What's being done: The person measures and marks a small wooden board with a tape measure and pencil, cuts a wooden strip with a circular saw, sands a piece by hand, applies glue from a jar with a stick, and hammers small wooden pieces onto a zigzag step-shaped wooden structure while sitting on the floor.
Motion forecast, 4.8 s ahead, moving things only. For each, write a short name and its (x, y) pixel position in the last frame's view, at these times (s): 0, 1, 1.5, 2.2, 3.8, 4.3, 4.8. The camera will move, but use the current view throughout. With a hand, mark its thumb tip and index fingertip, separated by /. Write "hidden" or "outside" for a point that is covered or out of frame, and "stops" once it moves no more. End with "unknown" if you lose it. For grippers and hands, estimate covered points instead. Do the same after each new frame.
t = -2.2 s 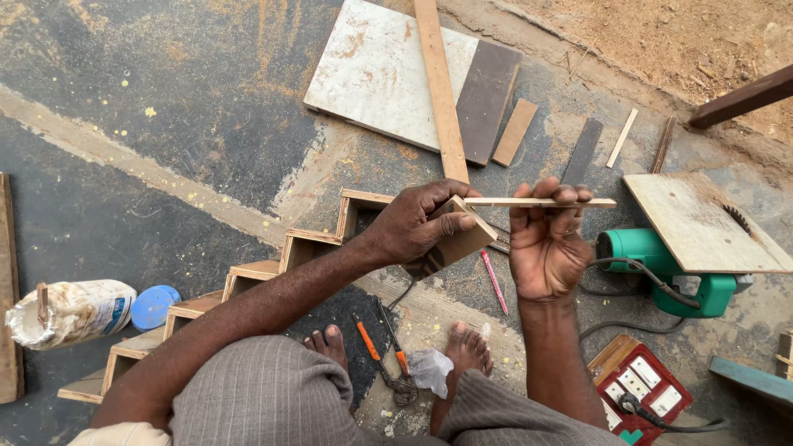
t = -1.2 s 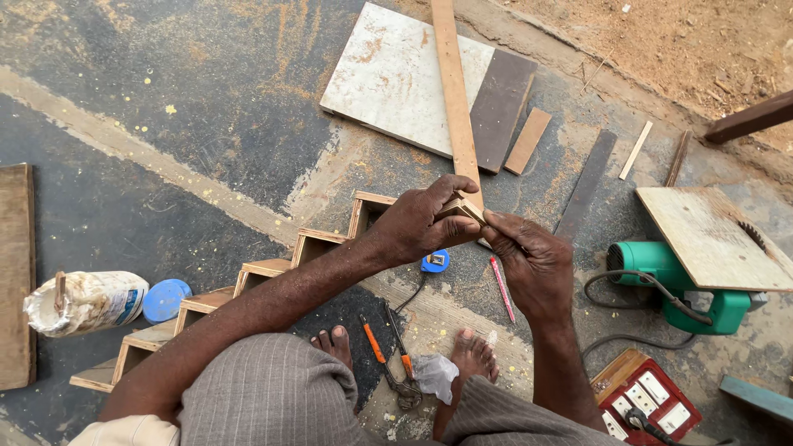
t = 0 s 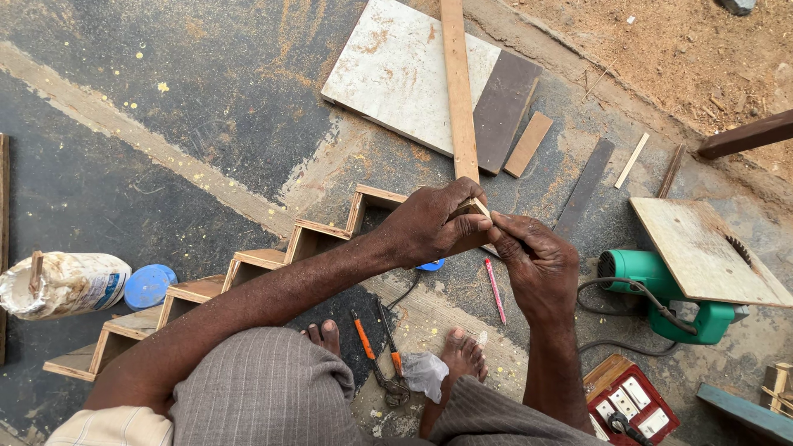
small wooden board with leaf print: (468, 228) (427, 252) (423, 244) (423, 240) hidden hidden hidden
thin plywood strip: (482, 211) (485, 225) (486, 204) (490, 189) hidden hidden hidden
pink pencil: (496, 291) (496, 291) (490, 284) (487, 254) hidden hidden hidden
left hand: (487, 223)/(477, 207) (459, 198)/(452, 201) (437, 180)/(436, 193) (429, 172)/(435, 189) unknown
right hand: (491, 236)/(494, 217) (626, 227)/(619, 226) (493, 301)/(493, 305) (477, 242)/(479, 234) unknown

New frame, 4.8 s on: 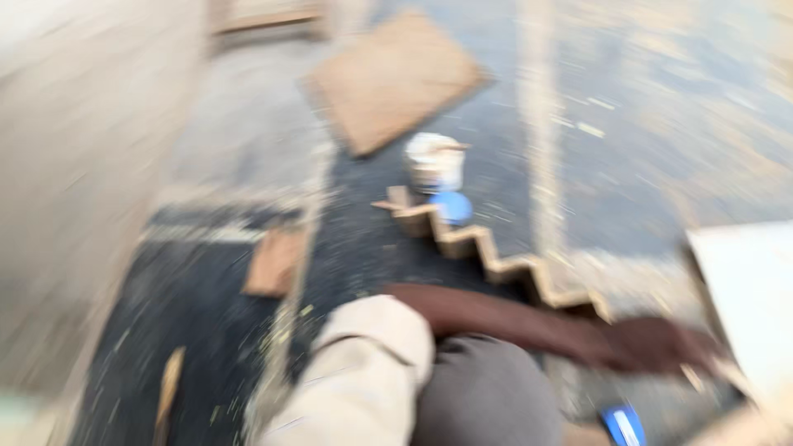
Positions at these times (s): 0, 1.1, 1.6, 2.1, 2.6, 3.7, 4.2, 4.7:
left hand: (698, 362)/(729, 375) outside outside outside outside outside outside outside

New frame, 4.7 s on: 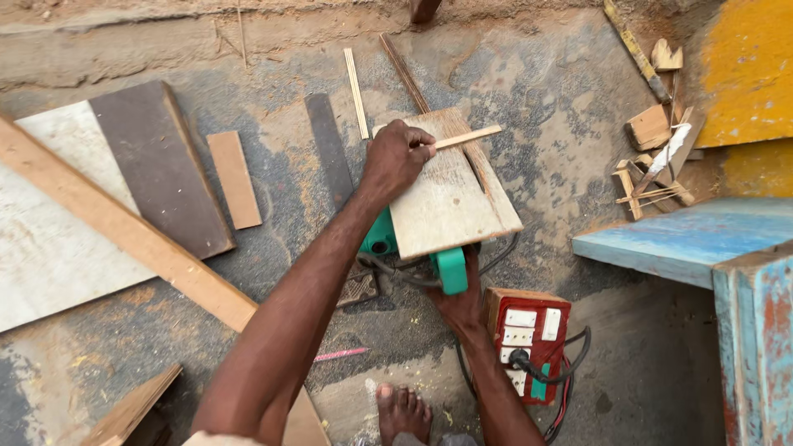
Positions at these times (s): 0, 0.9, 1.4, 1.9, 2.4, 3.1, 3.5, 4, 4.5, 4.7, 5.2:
small wooden board with leaf print: (297, 423) (297, 423) (297, 423) (297, 423) (297, 423) (297, 423) (297, 423) (309, 385) (306, 418) (295, 404) (297, 426)
thin plywood strip: (465, 138) (480, 144) (482, 146) (483, 149) (456, 165) (291, 327) (297, 381) (314, 341) (305, 368) (300, 364) (283, 364)
green circular saw with plywood top: (444, 204) (442, 208) (442, 209) (441, 210) (439, 209) (448, 176) stops
left hand: (435, 150)/(429, 146) (449, 160)/(445, 157) (449, 161)/(446, 157) (450, 165)/(447, 160) (452, 174)/(451, 166) (275, 332)/(284, 307) (279, 392)/(279, 345) (306, 374)/(290, 362) (301, 395)/(309, 373) (292, 389)/(280, 363) (285, 370)/(292, 361)
right hand: (423, 274)/(454, 241) (435, 286)/(448, 269) (434, 286)/(447, 269) (433, 287)/(444, 270) (431, 285)/(449, 258) (379, 346)/(353, 304) (306, 389)/(300, 375) (327, 356)/(321, 348) (325, 377)/(317, 359) (319, 379)/(315, 357) (320, 377)/(306, 365)

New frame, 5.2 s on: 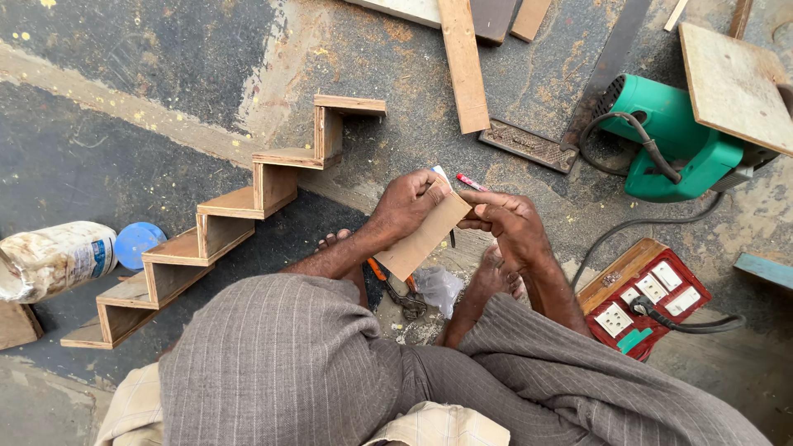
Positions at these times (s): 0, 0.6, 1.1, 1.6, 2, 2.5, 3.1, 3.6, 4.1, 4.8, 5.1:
small wooden board with leaf print: (423, 235) (422, 235) (420, 215) (373, 205) (215, 240) (203, 282) (187, 336) outside outside outside outside
thin plywood strip: (446, 182) (455, 190) (459, 193) hidden hidden hidden (233, 289) outside outside outside outside
brown wood-grain block: hidden hidden hidden (154, 426) (154, 426) outside outside hidden hidden hidden hidden
left hand: (444, 188)/(444, 189) (448, 186)/(448, 181) (466, 205)/(457, 153) (433, 184)/(415, 158) (139, 247)/(129, 235) (164, 396)/(133, 408) (156, 425)/(137, 424) (345, 350)/(346, 328) (156, 423)/(158, 412) (347, 368)/(324, 326) outside
right hand: (475, 209)/(463, 195) (474, 215)/(470, 201) (476, 219)/(476, 210) (455, 189)/(463, 183) (193, 226)/(194, 204) unknown

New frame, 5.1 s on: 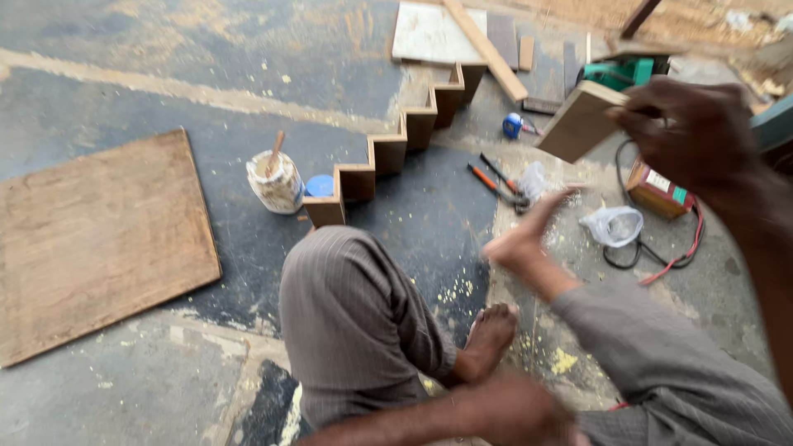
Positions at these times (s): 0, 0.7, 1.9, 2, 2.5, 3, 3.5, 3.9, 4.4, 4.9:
small wooden board with leaf print: (579, 124) (431, 212) hidden hidden hidden hidden (432, 213) (429, 214) (424, 210) (430, 214)
thin plywood strip: (603, 93) (426, 205) hidden hidden hidden hidden hidden (462, 225) stops
wooden glue applicator stick: (274, 154) (274, 154) (267, 146) (263, 146) (256, 156) (263, 151) (320, 149) (459, 202) (435, 212) (440, 220)
left hand: (533, 322)/(535, 308) (416, 224)/(393, 191) (428, 213)/(426, 202) (427, 214)/(424, 203) (435, 212)/(426, 204) (433, 212)/(430, 216) (434, 217)/(430, 216) (423, 219)/(420, 211) stops
right hand: (615, 116)/(629, 118) (437, 206)/(436, 206) (276, 131)/(283, 122) (276, 127)/(280, 124) (265, 154)/(262, 158) (292, 140)/(291, 137) (367, 146)/(368, 145) (493, 226)/(495, 218) (463, 241)/(461, 230) (469, 249)/(470, 243)

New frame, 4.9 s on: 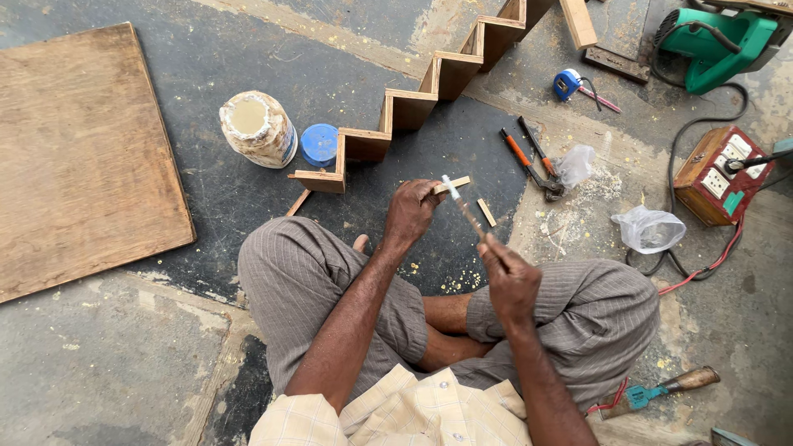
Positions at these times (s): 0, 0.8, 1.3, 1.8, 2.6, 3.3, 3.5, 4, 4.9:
wooden glue applicator stick: (465, 208) (443, 215) (473, 212) (481, 211) (492, 202) (459, 208) (462, 205) (471, 203) (423, 136)
right hand: (490, 246)/(491, 236) (474, 249)/(477, 240) (508, 239)/(501, 234) (500, 246)/(504, 238) (497, 243)/(503, 235) (470, 253)/(470, 247) (469, 253)/(471, 244) (485, 245)/(489, 236) (460, 177)/(455, 170)

